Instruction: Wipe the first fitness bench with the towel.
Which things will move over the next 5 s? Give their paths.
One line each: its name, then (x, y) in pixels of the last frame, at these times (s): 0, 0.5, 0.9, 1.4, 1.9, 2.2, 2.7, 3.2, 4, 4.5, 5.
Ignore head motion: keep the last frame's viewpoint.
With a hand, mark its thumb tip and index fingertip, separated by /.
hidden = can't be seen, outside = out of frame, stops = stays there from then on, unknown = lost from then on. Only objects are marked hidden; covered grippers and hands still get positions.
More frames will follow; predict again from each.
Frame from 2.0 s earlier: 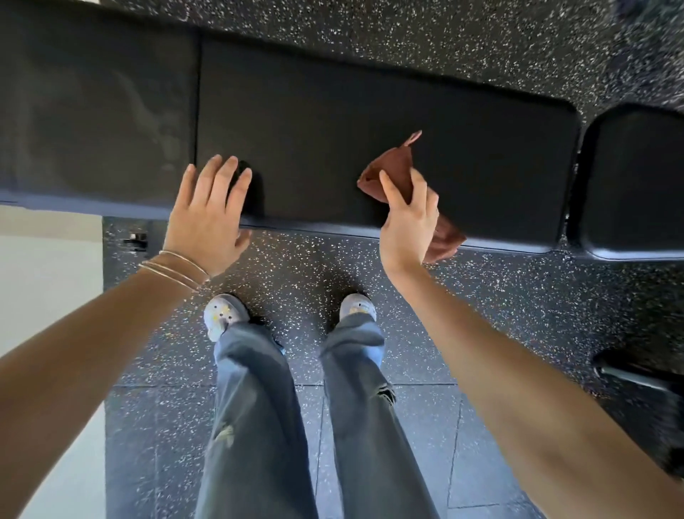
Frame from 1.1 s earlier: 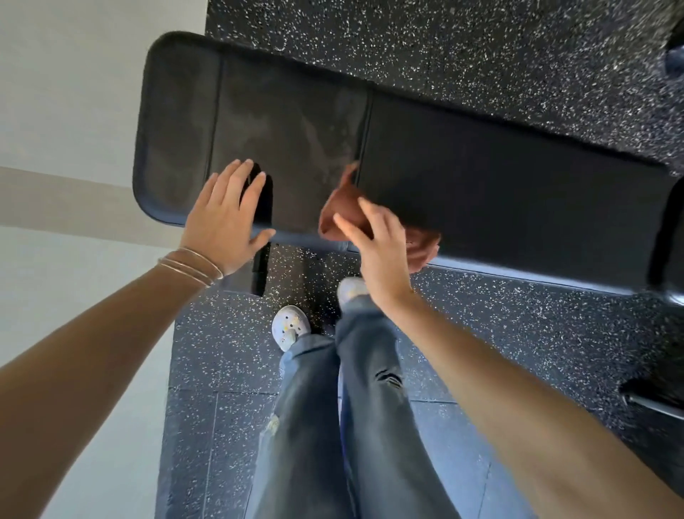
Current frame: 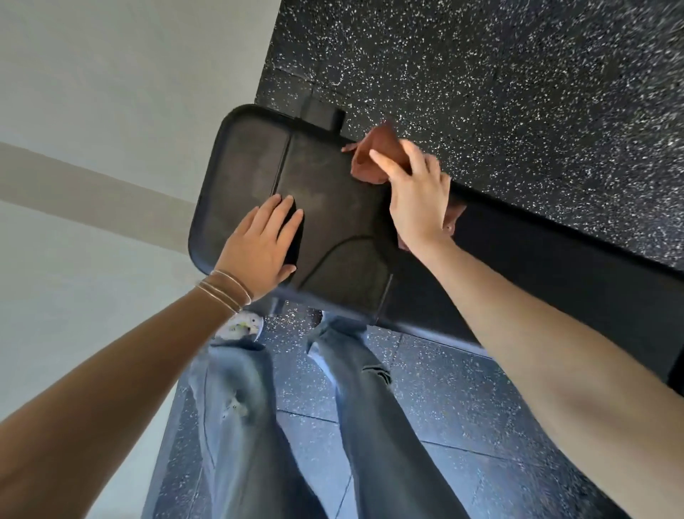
reddish-brown towel: (404, 183) (336, 261) (353, 157) (304, 263) (328, 140) (271, 268) (297, 176) (381, 303) (343, 286) (241, 276) (213, 214)
left hand: (288, 267)/(294, 208) (248, 250)/(250, 188) (240, 247)/(244, 186) (221, 245)/(235, 190) (213, 231)/(225, 172) (194, 188)/(218, 139) (201, 165)/(244, 124) (229, 207)/(280, 184) (251, 183)/(300, 177) (262, 127)/(307, 147) (252, 112)/(309, 149)
right hand: (403, 183)/(377, 153) (334, 279)/(305, 245) (347, 143)/(329, 110) (302, 279)/(271, 245) (320, 141)/(296, 103) (260, 287)/(247, 245) (291, 180)/(293, 134) (373, 302)/(398, 271) (324, 288)/(354, 252) (221, 282)/(259, 264) (182, 211)/(232, 196)

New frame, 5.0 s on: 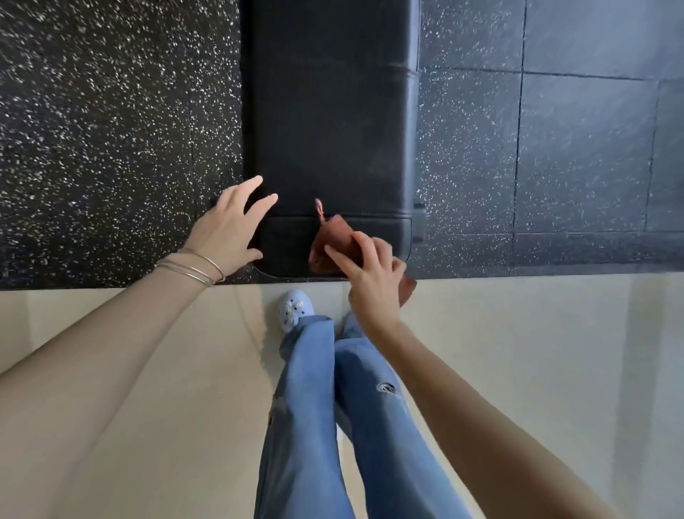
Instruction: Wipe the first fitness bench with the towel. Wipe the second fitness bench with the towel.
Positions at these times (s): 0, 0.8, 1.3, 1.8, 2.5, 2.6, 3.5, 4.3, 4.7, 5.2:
reddish-brown towel: (357, 260) (318, 237) (265, 240) (296, 237) (343, 241) (378, 246) (333, 218) (402, 227) (407, 276) outside
left hand: (256, 254)/(268, 194) (225, 241)/(243, 201) (190, 234)/(209, 193) (230, 261)/(234, 197) (285, 277)/(242, 207) (288, 274)/(243, 208) (281, 270)/(237, 211) (279, 271)/(242, 207) (286, 264)/(280, 200) (617, 323)/(671, 118)
right hand: (363, 285)/(336, 249) (317, 257)/(295, 221) (245, 250)/(232, 240) (294, 254)/(267, 223) (346, 253)/(315, 242) (379, 259)/(347, 249) (337, 230)/(296, 219) (405, 247)/(383, 216) (410, 286)/(380, 247) outside

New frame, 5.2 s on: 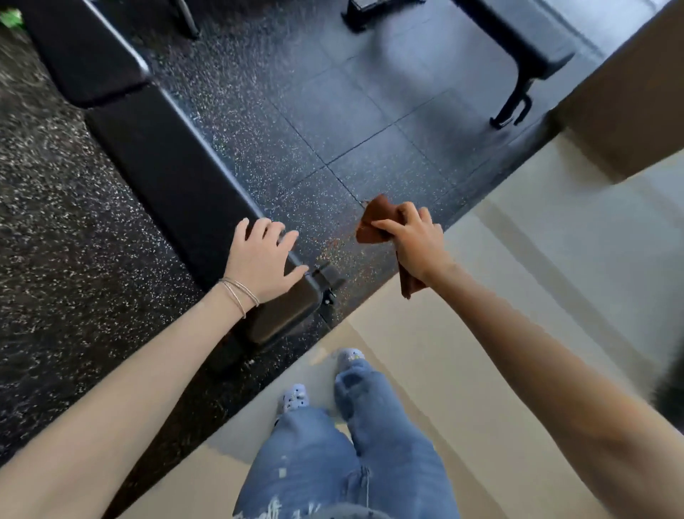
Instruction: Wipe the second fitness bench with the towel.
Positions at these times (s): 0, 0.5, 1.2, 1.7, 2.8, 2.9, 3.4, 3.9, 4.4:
reddish-brown towel: (395, 238) (560, 207) (662, 122) (681, 41) outside outside outside (582, 19) (555, 38)
left hand: (302, 264)/(289, 231) (473, 192)/(470, 155) (588, 103)/(587, 68) (615, 27)/outside outside outside outside (555, 3)/outside (525, 27)/(538, 18)
right hand: (395, 237)/(374, 219) (563, 200)/(541, 179) (667, 114)/(647, 98) outside/(669, 21) outside outside outside (583, 17)/(574, 12) (552, 38)/(549, 33)

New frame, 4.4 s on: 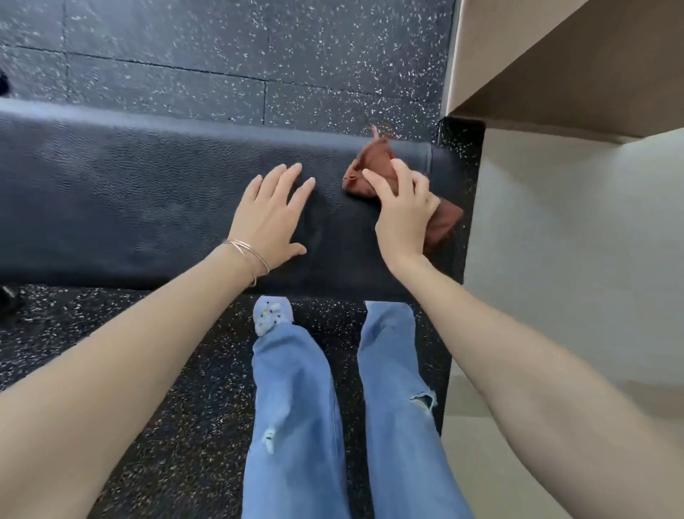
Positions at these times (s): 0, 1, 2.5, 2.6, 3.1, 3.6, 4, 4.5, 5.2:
reddish-brown towel: (398, 193) (439, 175) (428, 234) (422, 194) (402, 235) (431, 176) (324, 156) (332, 153) (301, 169)
left hand: (303, 247)/(307, 174) (309, 248)/(321, 173) (306, 251)/(319, 176) (306, 250)/(319, 176) (281, 240)/(288, 162) (261, 236)/(263, 152) (260, 235)/(263, 152) (261, 235)/(261, 152) (206, 239)/(211, 153)
right hand: (391, 205)/(369, 176) (438, 171)/(412, 151) (432, 231)/(410, 214) (423, 188)/(399, 166) (399, 234)/(384, 208) (437, 173)/(422, 137) (321, 159)/(299, 122) (333, 142)/(311, 118) (297, 172)/(280, 126)

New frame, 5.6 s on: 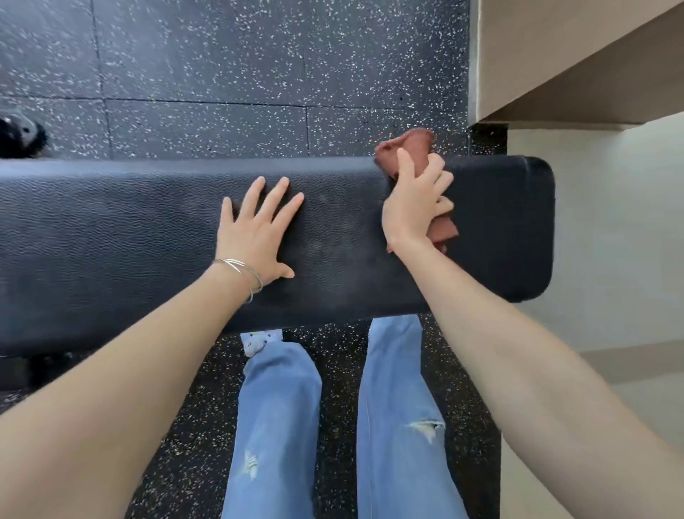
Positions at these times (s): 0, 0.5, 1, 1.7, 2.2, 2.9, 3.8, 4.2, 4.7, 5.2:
reddish-brown towel: (416, 188) (434, 205) (456, 227) (481, 277) (461, 286) (481, 283) (353, 236) (374, 207) (298, 175) (294, 183)
left hand: (293, 273)/(297, 190) (262, 276)/(276, 193) (261, 280)/(274, 194) (257, 284)/(274, 198) (260, 282)/(274, 195) (258, 282)/(272, 198) (199, 266)/(204, 192) (176, 263)/(182, 195) stops
right hand: (404, 190)/(403, 151) (432, 195)/(440, 165) (462, 221)/(458, 188) (480, 280)/(482, 246) (458, 301)/(445, 258) (467, 273)/(467, 255) (339, 238)/(329, 195) (381, 184)/(379, 161) (303, 175)/(280, 141) (304, 185)/(273, 154)

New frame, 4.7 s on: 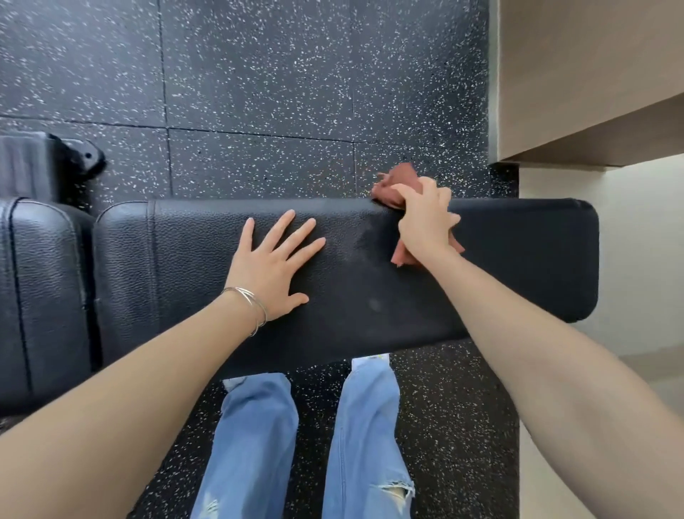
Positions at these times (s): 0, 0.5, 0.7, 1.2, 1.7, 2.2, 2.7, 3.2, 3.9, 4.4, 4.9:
reddish-brown towel: (414, 214) (412, 222) (425, 232) (387, 241) (382, 286) (349, 313) (420, 327) (444, 305) (359, 296) (283, 271) (198, 258)
left hand: (312, 292)/(324, 231) (312, 292)/(323, 231) (285, 293)/(293, 224) (224, 307)/(214, 230) (228, 312)/(215, 233) (237, 333)/(224, 251) (240, 340)/(223, 254) (240, 340)/(223, 255) (166, 329)/(163, 249) (103, 306)/(106, 222) (76, 317)/(74, 215)
right hand: (420, 215)/(397, 184) (422, 224)/(392, 196) (429, 231)/(418, 197) (394, 237)/(381, 208) (366, 278)/(368, 259) (339, 321)/(316, 293) (409, 341)/(421, 295) (447, 290)/(459, 288) (341, 294)/(361, 253) (273, 280)/(276, 225) (191, 258)/(181, 218)

